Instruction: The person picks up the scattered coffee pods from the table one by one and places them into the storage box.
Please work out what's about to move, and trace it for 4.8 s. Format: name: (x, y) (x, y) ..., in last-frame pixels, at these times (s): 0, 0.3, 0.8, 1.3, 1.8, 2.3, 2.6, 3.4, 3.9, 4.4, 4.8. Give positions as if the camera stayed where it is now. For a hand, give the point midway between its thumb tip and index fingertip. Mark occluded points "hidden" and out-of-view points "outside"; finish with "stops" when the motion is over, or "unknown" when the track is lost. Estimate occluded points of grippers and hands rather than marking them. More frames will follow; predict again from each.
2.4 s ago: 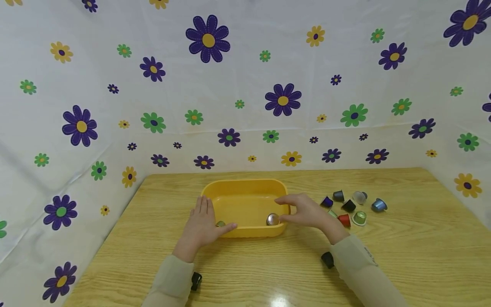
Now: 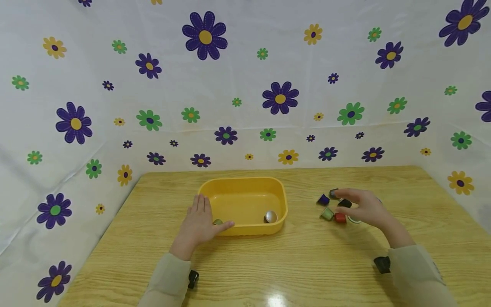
right hand: (321, 198) (326, 200) (336, 200) (342, 200) (350, 199) (353, 198) (356, 196) (360, 194) (359, 195) (357, 197) (356, 199)

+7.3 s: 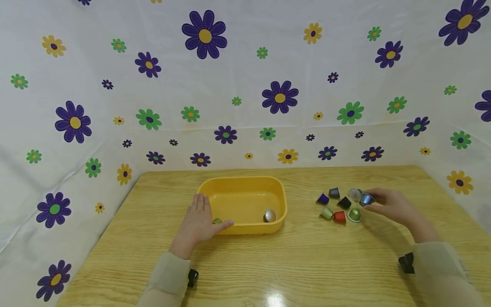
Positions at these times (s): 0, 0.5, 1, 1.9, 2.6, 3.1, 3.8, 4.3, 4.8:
metallic light blue coffee pod: (367, 200) (354, 199) (344, 199) (315, 210) stops
right hand: (348, 197) (336, 196) (328, 196) (307, 193) (304, 196) (303, 199) (302, 203) (301, 206) (301, 208)

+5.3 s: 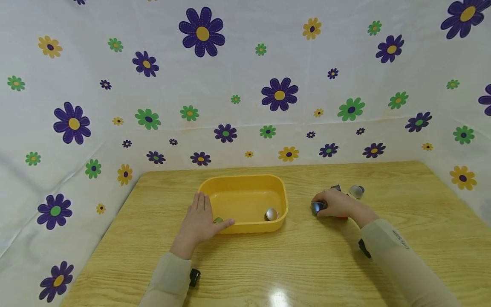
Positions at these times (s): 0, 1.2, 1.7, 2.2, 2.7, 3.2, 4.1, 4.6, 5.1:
metallic light blue coffee pod: (317, 208) (311, 198) (298, 195) (285, 194) (280, 193) (276, 207) stops
right hand: (302, 205) (296, 195) (285, 193) (272, 194) (267, 193) (267, 192) (276, 191) (284, 191) (293, 190)

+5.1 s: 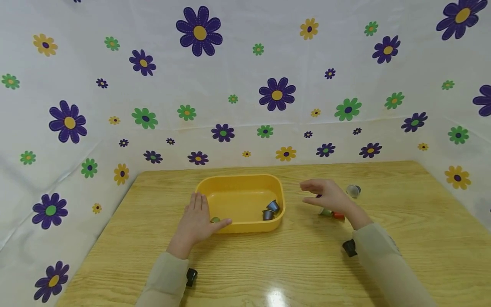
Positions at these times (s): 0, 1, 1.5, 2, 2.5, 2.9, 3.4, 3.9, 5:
metallic light green coffee pod: (353, 210) (353, 210) (353, 210) (353, 210) (353, 210) (353, 211) (352, 211) (353, 211) (348, 197)
right hand: (290, 190) (319, 190) (330, 192) (334, 195) (336, 201) (335, 204) (336, 208) (336, 208) (333, 192)

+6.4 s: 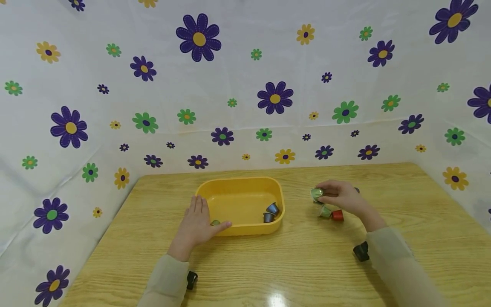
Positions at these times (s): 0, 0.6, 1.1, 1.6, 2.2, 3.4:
metallic light green coffee pod: (317, 194) (301, 194) (289, 195) (274, 198) (258, 203) (246, 219)
right hand: (304, 191) (291, 191) (279, 191) (265, 195) (250, 201) (248, 201)

